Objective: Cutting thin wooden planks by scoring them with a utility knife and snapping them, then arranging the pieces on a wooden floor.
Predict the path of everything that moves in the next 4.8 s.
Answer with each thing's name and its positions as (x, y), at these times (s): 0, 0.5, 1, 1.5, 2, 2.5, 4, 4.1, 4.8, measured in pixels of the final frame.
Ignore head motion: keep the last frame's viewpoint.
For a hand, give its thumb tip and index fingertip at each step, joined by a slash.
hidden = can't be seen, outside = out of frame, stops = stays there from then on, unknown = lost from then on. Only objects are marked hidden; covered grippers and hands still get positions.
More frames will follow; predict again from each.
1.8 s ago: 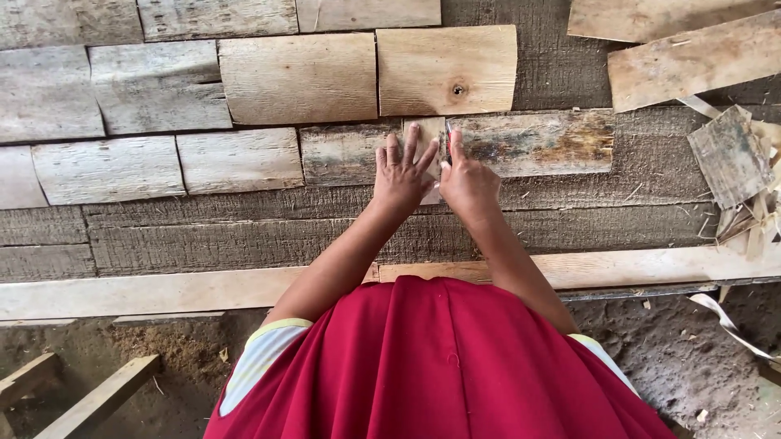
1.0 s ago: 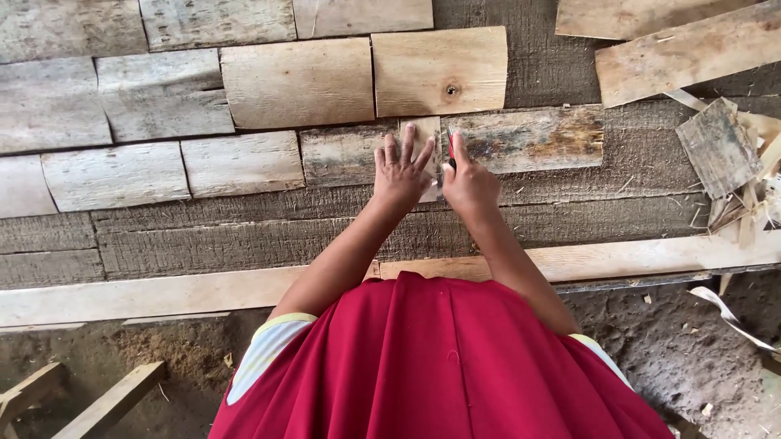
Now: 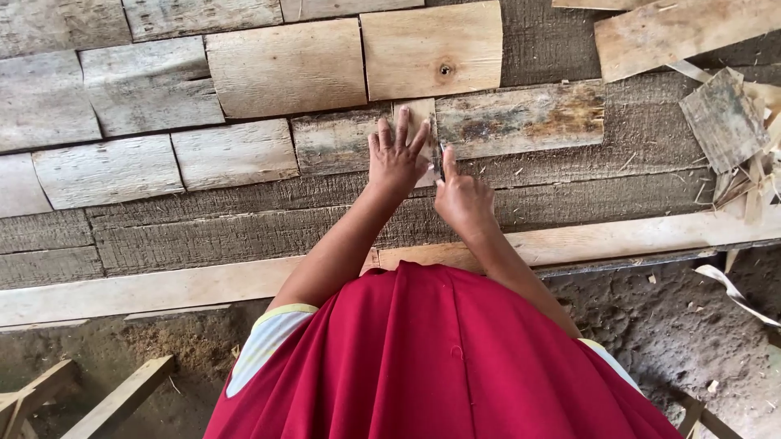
red utility knife: (441, 161) (496, 168) (568, 147) (580, 156) (567, 152) (558, 144) (425, 173) (428, 173) (537, 179)
small pale rectangular wood template: (417, 138) (417, 138) (417, 138) (417, 138) (417, 138) (417, 138) (420, 141) (422, 141) (537, 149)
dark mottled thin plank: (519, 119) (519, 119) (534, 120) (541, 129) (532, 127) (521, 123) stops
left hand: (423, 161)/(423, 123) (424, 163)/(424, 123) (423, 165)/(424, 125) (423, 167)/(423, 127) (423, 166)/(432, 122) (421, 164)/(435, 127) (408, 138)/(410, 142) (413, 140)/(414, 143) (457, 165)/(439, 123)
right hand: (444, 184)/(452, 151) (475, 182)/(486, 181) (545, 139)/(558, 137) (556, 150)/(572, 149) (545, 145)/(556, 149) (539, 150)/(544, 149) (403, 198)/(439, 175) (409, 200)/(446, 172) (518, 189)/(555, 166)

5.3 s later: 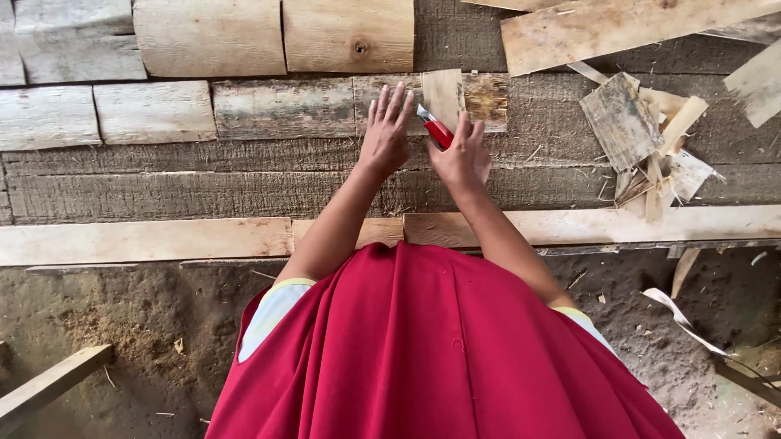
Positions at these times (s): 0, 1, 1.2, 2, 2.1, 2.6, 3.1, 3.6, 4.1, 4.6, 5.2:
red utility knife: (436, 128) (475, 124) (476, 125) (525, 102) (538, 96) (485, 97) (473, 86) (472, 104) (472, 140) (478, 101) (472, 87)
left hand: (399, 140)/(414, 93) (447, 132)/(450, 86) (446, 132)/(449, 86) (444, 130)/(449, 88) (444, 129)/(451, 90) (447, 134)/(456, 91) stops
right hand: (426, 144)/(462, 114) (462, 141)/(471, 116) (467, 137)/(476, 116) (503, 104)/(513, 102) (531, 89)/(526, 97) (476, 110)/(486, 105) (461, 103)/(477, 93) (462, 123)/(477, 115) (463, 162)/(475, 158) (474, 112)/(488, 83) (467, 105)/(478, 74)

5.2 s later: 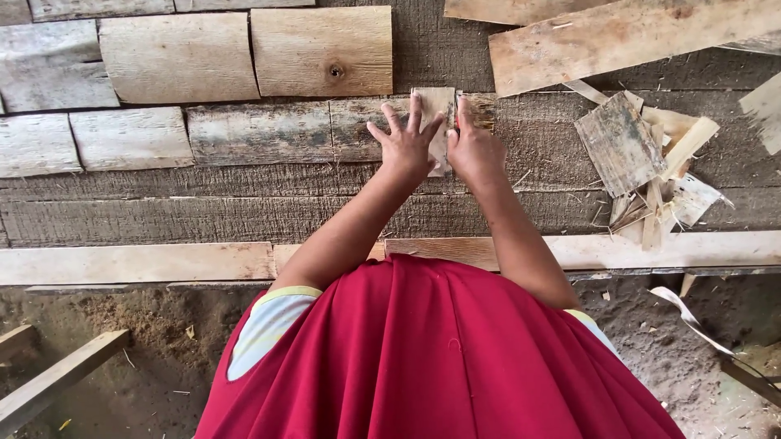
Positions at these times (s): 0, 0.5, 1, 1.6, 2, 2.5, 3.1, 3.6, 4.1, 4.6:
red utility knife: (458, 116) (454, 146) (455, 180) (457, 119) (454, 152) (458, 180) (457, 119) (450, 166) (518, 148) (533, 155)
right hand: (452, 135)/(464, 102) (452, 159)/(463, 129) (449, 203)/(459, 172) (450, 136)/(465, 102) (451, 167)/(463, 135) (455, 202)/(459, 168) (452, 138)/(464, 105) (451, 187)/(463, 156) (509, 167)/(530, 132) (480, 135)/(497, 115)

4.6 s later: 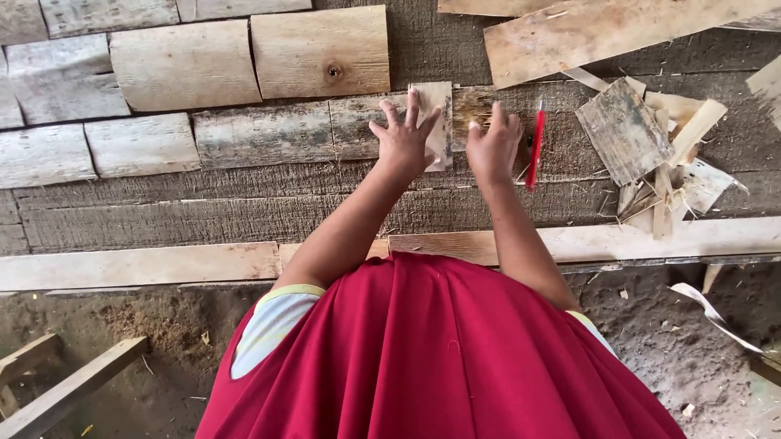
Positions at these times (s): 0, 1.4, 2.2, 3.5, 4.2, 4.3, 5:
red utility knife: (536, 146) (536, 146) (536, 146) (493, 152) (480, 155) (498, 153) (461, 104)
small brown stained wood offcut: (473, 112) (474, 115) (473, 114) (512, 125) (512, 123) (518, 123) (538, 120)
right hand: (477, 126)/(493, 105) (450, 136)/(501, 96) (462, 105)/(470, 78) (495, 163)/(489, 158) (480, 161)/(484, 166) (495, 159)/(502, 164) (458, 108)/(464, 112)

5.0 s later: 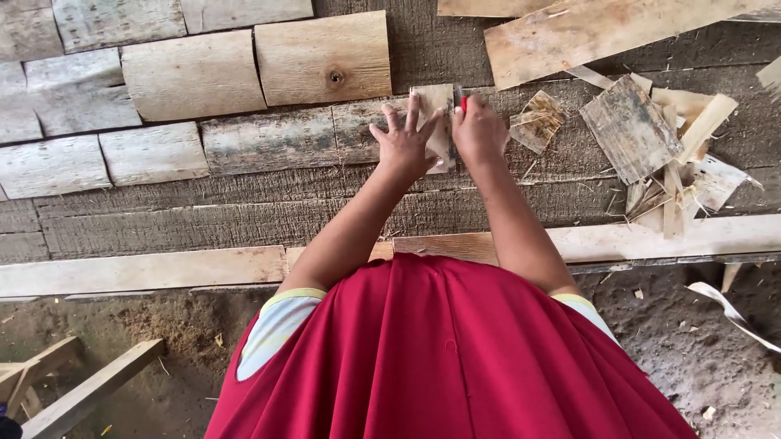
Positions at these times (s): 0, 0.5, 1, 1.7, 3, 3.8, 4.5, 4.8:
red utility knife: (463, 105) (463, 143) (470, 157) (491, 171) (467, 146) (559, 125) (535, 173) (521, 183)
small pale rectangular wood template: (433, 128) (434, 126) (440, 123) (454, 182) (453, 179) (532, 138) (508, 170) (495, 179)
left hand: (433, 162)/(435, 116) (435, 159)/(436, 112) (403, 154)/(431, 101) (387, 161)/(396, 121) (403, 168)/(395, 136) (400, 168)/(394, 136) (403, 170)/(393, 138) (397, 174)/(400, 152)
right hand: (459, 109)/(466, 113) (443, 158)/(463, 144) (448, 156)/(460, 154) (479, 194)/(487, 184) (453, 167)/(470, 151) (543, 146)/(555, 134) (518, 184)/(527, 176) (510, 192)/(521, 184)

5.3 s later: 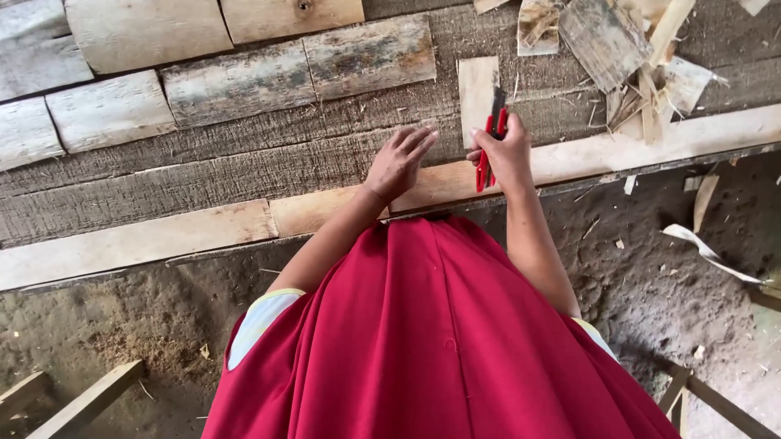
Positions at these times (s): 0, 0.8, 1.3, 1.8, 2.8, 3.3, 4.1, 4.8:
red utility knife: (492, 137) (580, 84) (569, 62) (628, 31) (643, 21) (628, 50) (667, 8) outside
small pale rectangular wood template: (480, 102) (501, 89) (571, 53) (630, 20) (643, 6) (626, 43) (661, 0) (697, 37)
long tan thin plank: (489, 4) (489, 4) (489, 4) outside outside outside outside outside
left hand: (418, 155)/(437, 136) (494, 101)/(483, 51) (517, 47)/(491, 16) (491, 8)/outside outside outside outside (563, 10)/(553, 19)
right hand: (473, 129)/(487, 128) (568, 102)/(576, 96) (559, 78)/(561, 74) (615, 49)/(625, 40) (628, 43)/(632, 31) (622, 69)/(621, 62) (646, 27)/(653, 20) outside

